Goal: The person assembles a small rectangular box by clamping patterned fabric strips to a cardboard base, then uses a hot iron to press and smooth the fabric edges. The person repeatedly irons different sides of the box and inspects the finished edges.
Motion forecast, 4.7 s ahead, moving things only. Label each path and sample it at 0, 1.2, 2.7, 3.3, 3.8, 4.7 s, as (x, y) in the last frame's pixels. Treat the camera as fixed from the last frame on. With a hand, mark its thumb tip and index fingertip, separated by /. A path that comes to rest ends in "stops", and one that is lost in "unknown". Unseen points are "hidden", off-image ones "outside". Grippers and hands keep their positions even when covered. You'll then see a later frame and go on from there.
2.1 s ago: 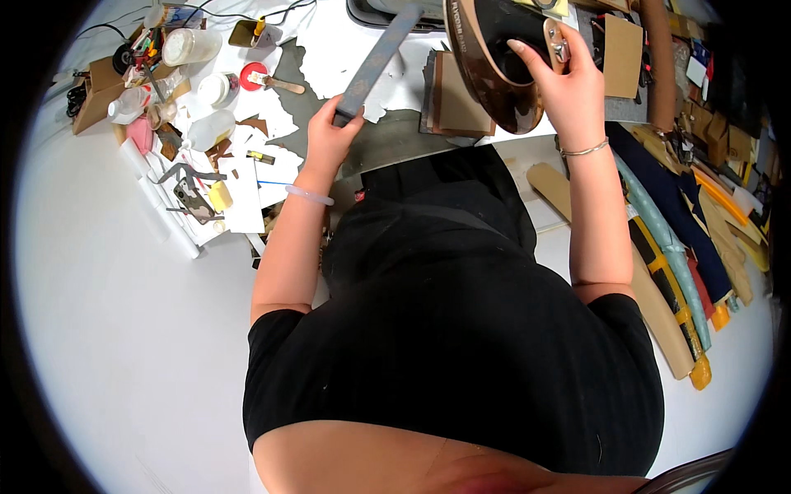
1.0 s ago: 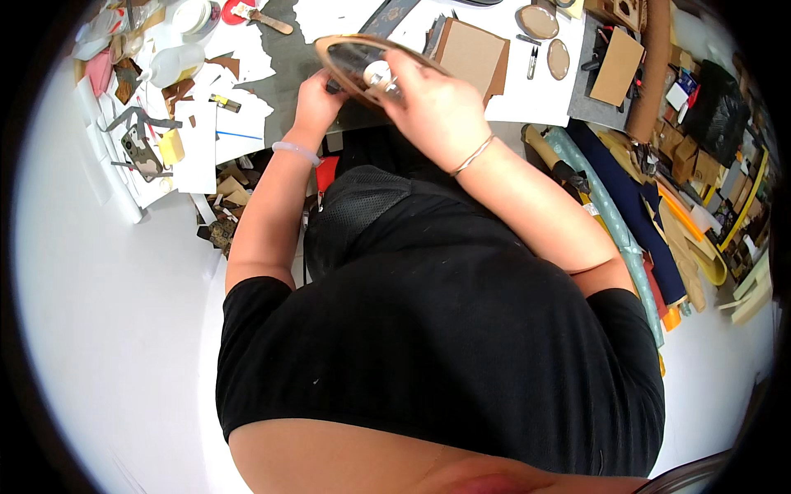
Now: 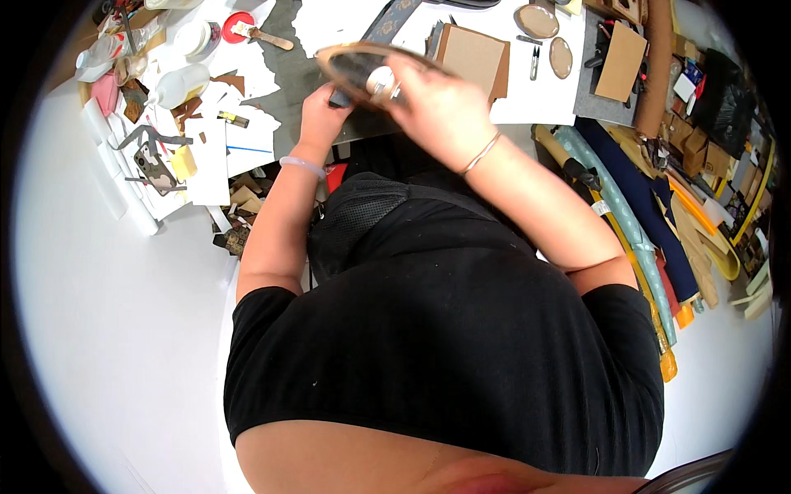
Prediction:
brown cordless iron: (377, 74) (417, 33) outside (537, 37) hidden hidden
brown box with patterned fabric sides: (388, 25) (360, 69) (376, 45) (368, 57) stops
yellow sponge: (184, 163) (184, 163) (184, 163) (163, 170) (541, 312) outside
left hand: (351, 101)/(348, 89) (355, 96)/(351, 86) (369, 100)/(351, 67) (180, 166)/(165, 172) (463, 240)/(516, 233) outside
right hand: (391, 101)/(396, 67) outside outside (601, 38)/(586, 44) unknown

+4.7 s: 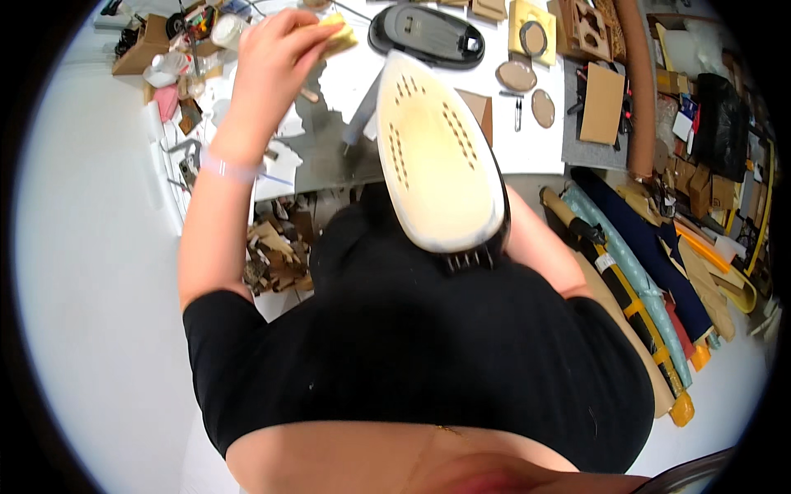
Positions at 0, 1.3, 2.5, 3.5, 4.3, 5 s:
brown cordless iron: hidden hidden (410, 88) (391, 93) (385, 85) (440, 125)
yellow sponge: (335, 33) outside hidden hidden hidden hidden
left hand: (333, 48)/(343, 33) (364, 97)/(339, 82) (372, 135)/(364, 118) (373, 134)/(367, 118) (372, 137)/(366, 120) (373, 134)/(338, 100)

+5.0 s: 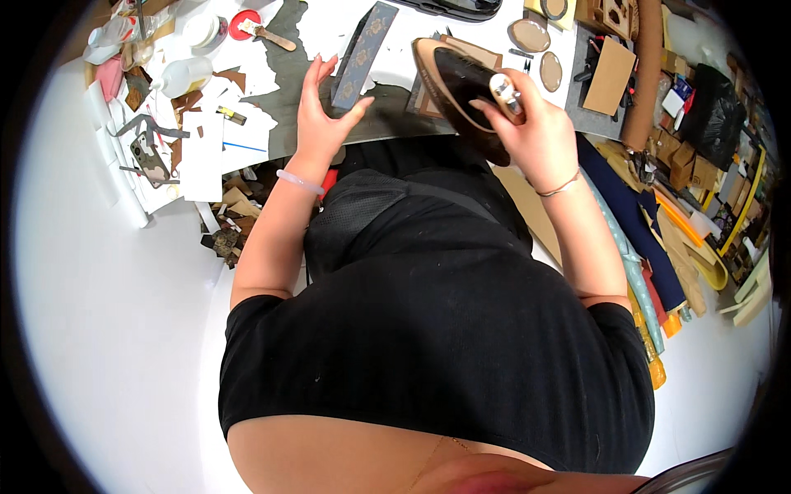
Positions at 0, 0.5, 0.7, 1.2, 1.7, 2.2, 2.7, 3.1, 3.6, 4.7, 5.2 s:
brown cordless iron: (467, 96) (492, 101) (491, 105) (488, 100) (482, 88) (426, 41) (393, 58) (385, 74) (427, 45) (490, 4) (488, 13)
brown box with patterned fabric sides: (363, 56) (369, 39) (366, 35) (371, 36) (368, 44) (357, 68) (357, 77) (358, 86) (365, 57) (366, 54) (375, 38)
left hand: (369, 96)/(324, 54) (386, 44)/(361, 45) (376, 40)/(348, 58) (384, 49)/(351, 61) (381, 73)/(357, 49) (366, 101)/(357, 81) (364, 103)/(359, 84) (363, 97)/(356, 81) (363, 93)/(358, 82) (370, 96)/(336, 56) (379, 65)/(374, 37)
right hand: (481, 106)/(501, 77) (502, 112)/(528, 92) (501, 117)/(525, 98) (500, 114)/(524, 94) (494, 101)/(517, 78) (436, 40)/(454, 12) (410, 59)/(425, 31) (403, 83)/(416, 50) (409, 7)/outside outside outside

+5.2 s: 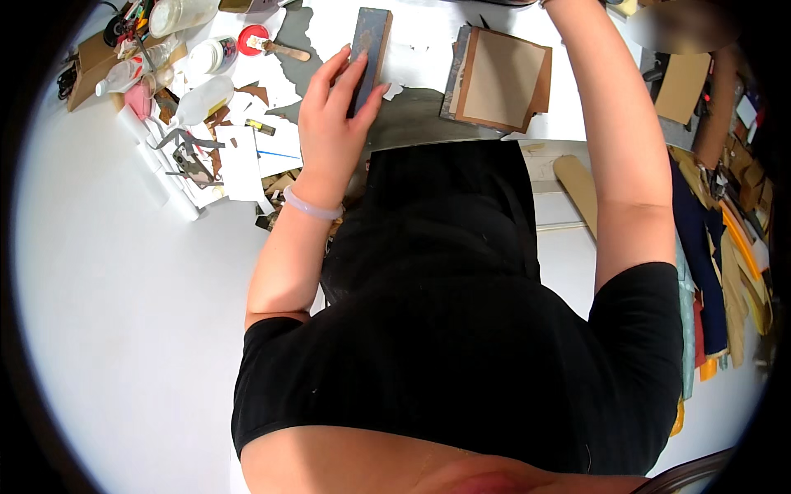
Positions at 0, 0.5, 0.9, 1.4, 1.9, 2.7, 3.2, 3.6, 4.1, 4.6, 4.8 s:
brown cordless iron: (513, 2) outside outside outside outside (393, 68) (365, 81) (407, 47) (327, 105) outside outside
brown box with patterned fabric sides: (370, 56) (368, 53) (371, 48) (391, 45) (364, 21) (374, 69) (383, 80) (376, 65) (403, 24) (384, 46) (370, 53)
left hand: (380, 87)/(365, 58) (371, 92)/(371, 72) (372, 54)/(339, 35) (370, 47)/(342, 18) (358, 84)/(337, 72) (375, 103)/(367, 77) (378, 105)/(371, 81) (377, 105)/(367, 79) (377, 108)/(375, 88) (377, 103)/(360, 79) (374, 112)/(333, 78)
right hand: outside outside outside outside outside (388, 66)/(406, 22) (377, 90)/(383, 48) (394, 20)/outside (343, 127)/(336, 88) outside outside

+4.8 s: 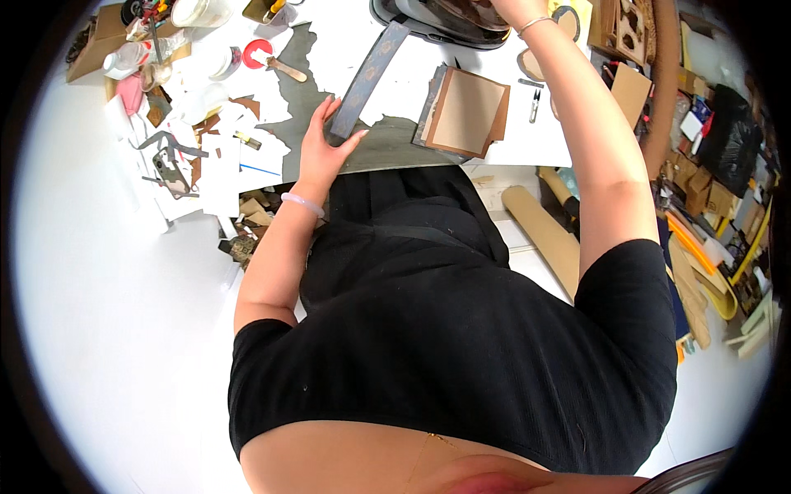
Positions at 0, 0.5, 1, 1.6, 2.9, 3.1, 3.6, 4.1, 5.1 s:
brown cordless iron: (467, 12) (469, 5) (451, 2) (565, 49) stops
brown box with patterned fabric sides: (367, 80) (363, 64) (392, 113) (406, 164) (474, 154) (486, 136) (481, 143) (492, 172) (485, 138)
left hand: (363, 132)/(332, 98) (358, 86)/(337, 68) (346, 153)/(334, 111) (322, 214)/(327, 165) (373, 203)/(347, 115) (402, 198)/(374, 104) (375, 216)/(364, 118) (329, 224)/(305, 122) (356, 237)/(318, 150)
right hand: outside outside (459, 3)/outside (530, 113)/(485, 58) (569, 122)/(526, 89) (562, 95)/(538, 86) (563, 109)/(533, 99) (620, 198)/(593, 132) (586, 148)/(551, 98)

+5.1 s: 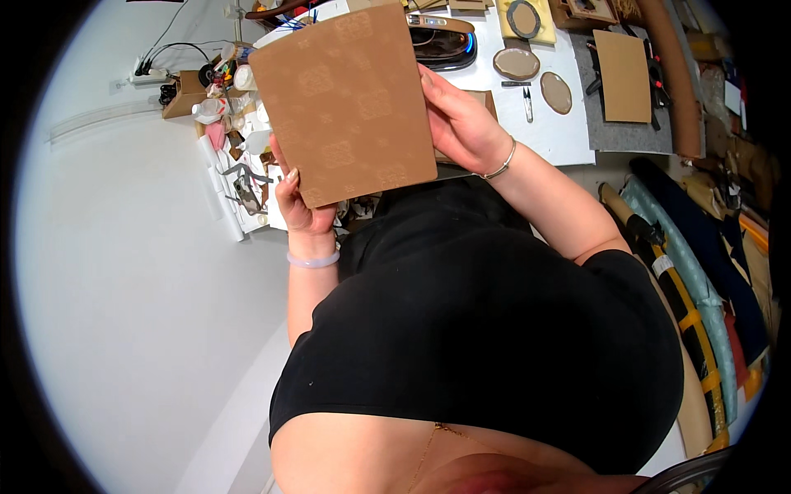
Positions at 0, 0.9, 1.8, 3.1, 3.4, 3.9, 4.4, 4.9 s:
brown cordless iron: (439, 31) (439, 31) (439, 31) (439, 31) (439, 31) (439, 31) (439, 31) (387, 54)
brown box with patterned fabric sides: (346, 105) (365, 108) (382, 107) (370, 143) (359, 143) (356, 137) (350, 109) (368, 121)
left hand: (290, 179)/(273, 136) (303, 144)/(302, 116) (357, 173)/(313, 128) (347, 173)/(316, 149) (336, 169)/(307, 143) (327, 159)/(298, 132) (346, 147)/(341, 134) (378, 153)/(363, 140)
right hand: (424, 78)/(391, 62) (433, 66)/(400, 77) (450, 55)/(421, 61) (425, 114)/(406, 125) (418, 113)/(401, 125) (416, 110)/(399, 121) (415, 89)/(413, 78) (419, 30)/(422, 16)

